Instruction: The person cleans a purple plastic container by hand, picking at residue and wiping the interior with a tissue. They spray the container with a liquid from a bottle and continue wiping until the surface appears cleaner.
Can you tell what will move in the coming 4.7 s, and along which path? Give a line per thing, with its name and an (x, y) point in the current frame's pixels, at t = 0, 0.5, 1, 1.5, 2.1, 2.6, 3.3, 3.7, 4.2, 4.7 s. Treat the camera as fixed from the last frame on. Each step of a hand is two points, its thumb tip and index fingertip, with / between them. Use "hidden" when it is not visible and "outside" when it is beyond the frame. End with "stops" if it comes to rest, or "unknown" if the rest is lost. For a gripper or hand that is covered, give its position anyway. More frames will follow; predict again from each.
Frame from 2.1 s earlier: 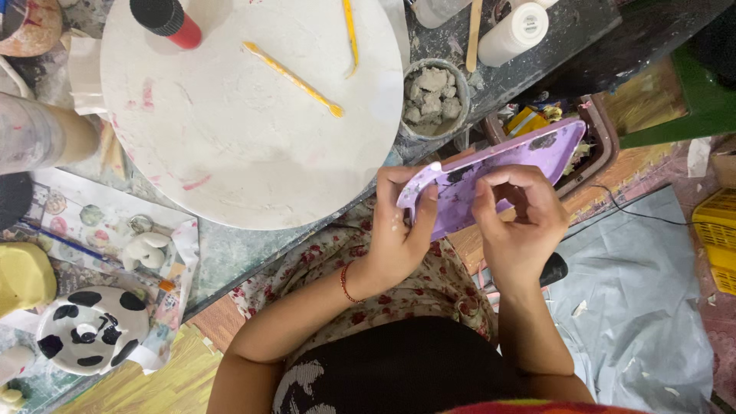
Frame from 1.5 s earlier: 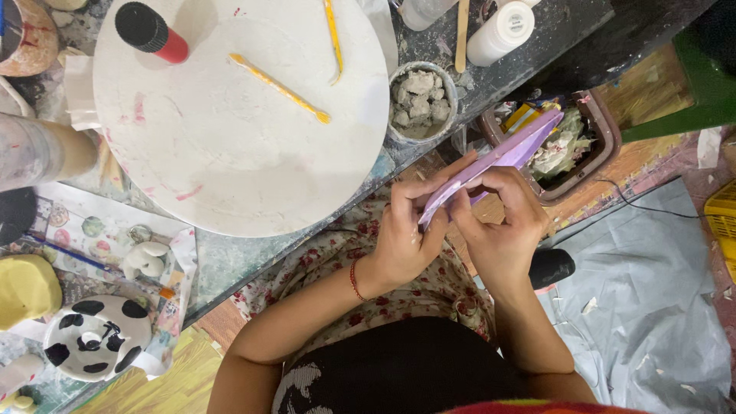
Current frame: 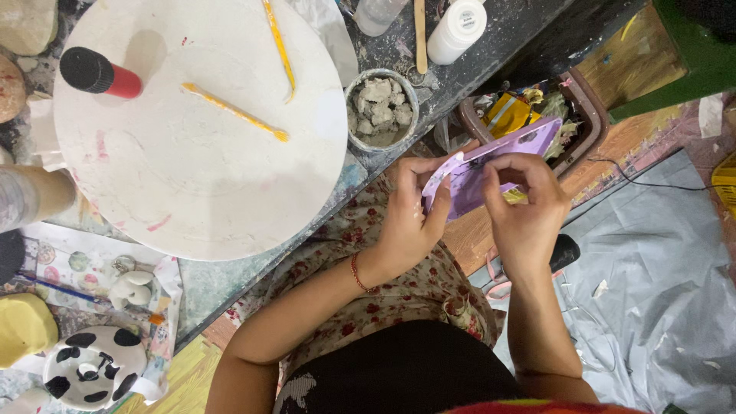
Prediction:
purple plastic container: (483, 168) (475, 168) (465, 180) (461, 183) (467, 202) (449, 212) (455, 221) (447, 219) (447, 219) (433, 210)
left hand: (448, 185)/(435, 167) (447, 177)/(437, 155) (437, 178)/(427, 161) (432, 179)/(421, 162) (424, 193)/(416, 185) (408, 209)/(403, 192) (416, 224)/(409, 208) (406, 214)/(396, 202) (405, 222)/(395, 208) (398, 204)/(383, 200)
right hand: (487, 168)/(495, 164) (571, 141)/(576, 140) (585, 129)/(573, 130) (549, 126)/(554, 106) (490, 181)/(500, 152) (459, 200)/(477, 183) (463, 208)/(486, 190) (454, 204)/(476, 186) (460, 207)/(473, 189) (439, 195)/(460, 178)

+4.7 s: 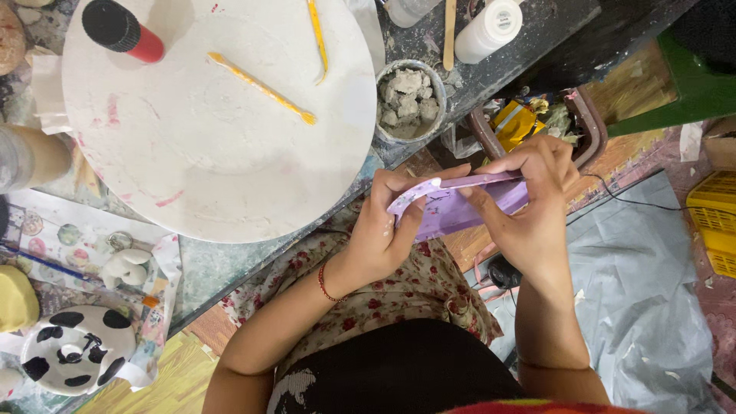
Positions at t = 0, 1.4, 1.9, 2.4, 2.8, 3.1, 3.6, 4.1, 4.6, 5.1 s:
purple plastic container: (458, 205) (449, 199) (446, 196) (462, 173) (456, 163) (456, 162) (457, 162) (457, 159) (467, 178) (485, 191)
left hand: (423, 196)/(409, 190) (410, 195)/(402, 185) (408, 193)/(396, 193) (411, 196)/(401, 191) (412, 198)/(402, 188) (419, 199)/(403, 189) (415, 201)/(400, 185) (416, 199)/(401, 184) (416, 191)/(405, 185) (431, 202)/(417, 170)
right hand: (462, 191)/(488, 174) (454, 184)/(470, 164) (453, 185)/(475, 165) (441, 189)/(461, 181) (437, 186)/(452, 178) (438, 183)/(451, 173) (438, 185)/(451, 176) (438, 177)/(450, 170) (500, 173)/(506, 173) (571, 158)/(600, 132)

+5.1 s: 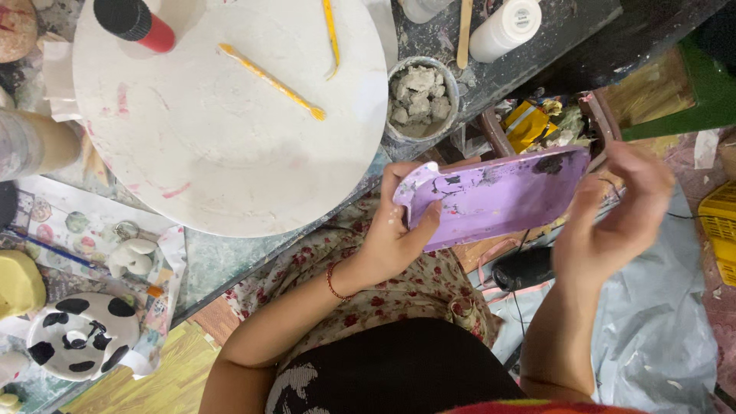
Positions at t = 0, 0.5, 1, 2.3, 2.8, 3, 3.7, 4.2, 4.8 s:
purple plastic container: (495, 198) (482, 212) (472, 207) (468, 202) (460, 199) (457, 200) (455, 203) (451, 202) (446, 204)
left hand: (438, 207)/(425, 175) (443, 218)/(455, 184) (436, 216)/(452, 181) (434, 225)/(449, 180) (425, 225)/(437, 182) (423, 226)/(439, 181) (417, 215)/(431, 174) stops
right hand: (584, 168)/(615, 144) (483, 198)/(513, 172) (471, 207)/(490, 182) (464, 215)/(472, 181) (454, 210)/(461, 179) (451, 212)/(456, 181) (447, 200)/(459, 175) (448, 195)/(452, 172) (442, 195)/(445, 172)

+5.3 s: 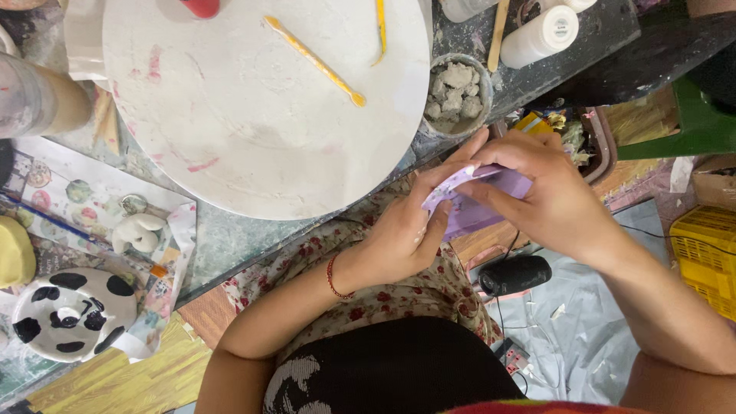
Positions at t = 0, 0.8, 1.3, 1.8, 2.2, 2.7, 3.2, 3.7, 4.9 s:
purple plastic container: (476, 199) (474, 200) (467, 212) (463, 213) (474, 206) (476, 171) (487, 184) (508, 200) (487, 226)
left hand: (444, 207)/(470, 166) (437, 213)/(470, 171) (438, 213)/(444, 132) (430, 215)/(438, 132) (431, 204)/(418, 124) (443, 206)/(428, 149) (444, 199)/(420, 134) (453, 192)/(458, 134) (444, 218)/(459, 159)
right hand: (469, 193)/(469, 170) (470, 196)/(461, 169) (459, 198)/(458, 167) (448, 195)/(445, 170) (471, 186)/(482, 150) (450, 193)/(464, 189) (498, 190)/(507, 195) (616, 147)/(614, 155) (509, 200)/(501, 175)

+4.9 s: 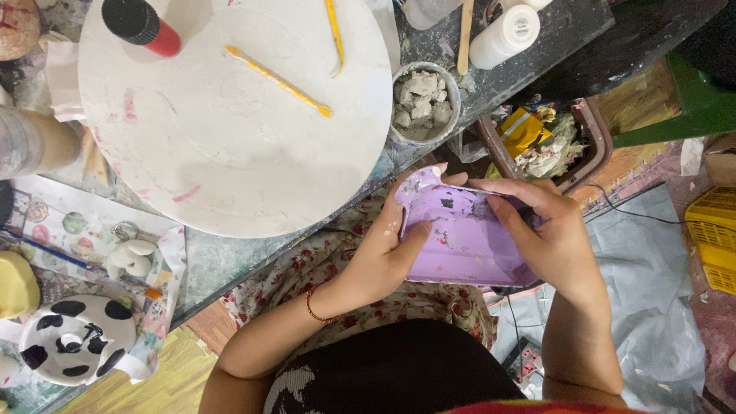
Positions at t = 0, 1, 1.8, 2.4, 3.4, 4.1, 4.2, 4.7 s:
left hand: (428, 227)/(438, 168) (424, 224)/(435, 171) (422, 227)/(434, 173) (427, 231)/(424, 173) (433, 235)/(434, 183) stops
right hand: (493, 204)/(483, 181) (485, 198)/(490, 190) (486, 204)/(485, 191) (458, 203)/(477, 180) (457, 195)/(474, 190) (458, 195)/(474, 185) (451, 201)/(472, 190) (461, 195)/(470, 189)

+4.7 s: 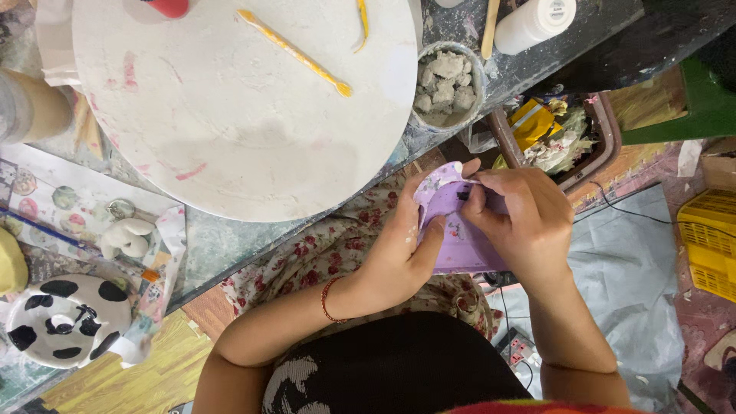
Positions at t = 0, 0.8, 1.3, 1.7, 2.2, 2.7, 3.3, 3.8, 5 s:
purple plastic container: (477, 223) (475, 223) (475, 223) (473, 222) (472, 224) (472, 223) (471, 221) (482, 197) (481, 173)
left hand: (444, 223)/(448, 169) (443, 225)/(446, 171) (443, 223)/(448, 177) (439, 224)/(442, 173) (440, 225)/(444, 177) (441, 223)/(444, 176) (437, 223)/(438, 171) (444, 219)/(439, 176) (442, 218)/(432, 184)
right hand: (476, 185)/(488, 179) (471, 186)/(485, 176) (474, 185)/(488, 176) (472, 185)/(483, 175) (471, 186)/(485, 178) (476, 184)/(486, 179) (473, 190)/(490, 172) (472, 178)/(491, 175) (466, 161)/(479, 160)

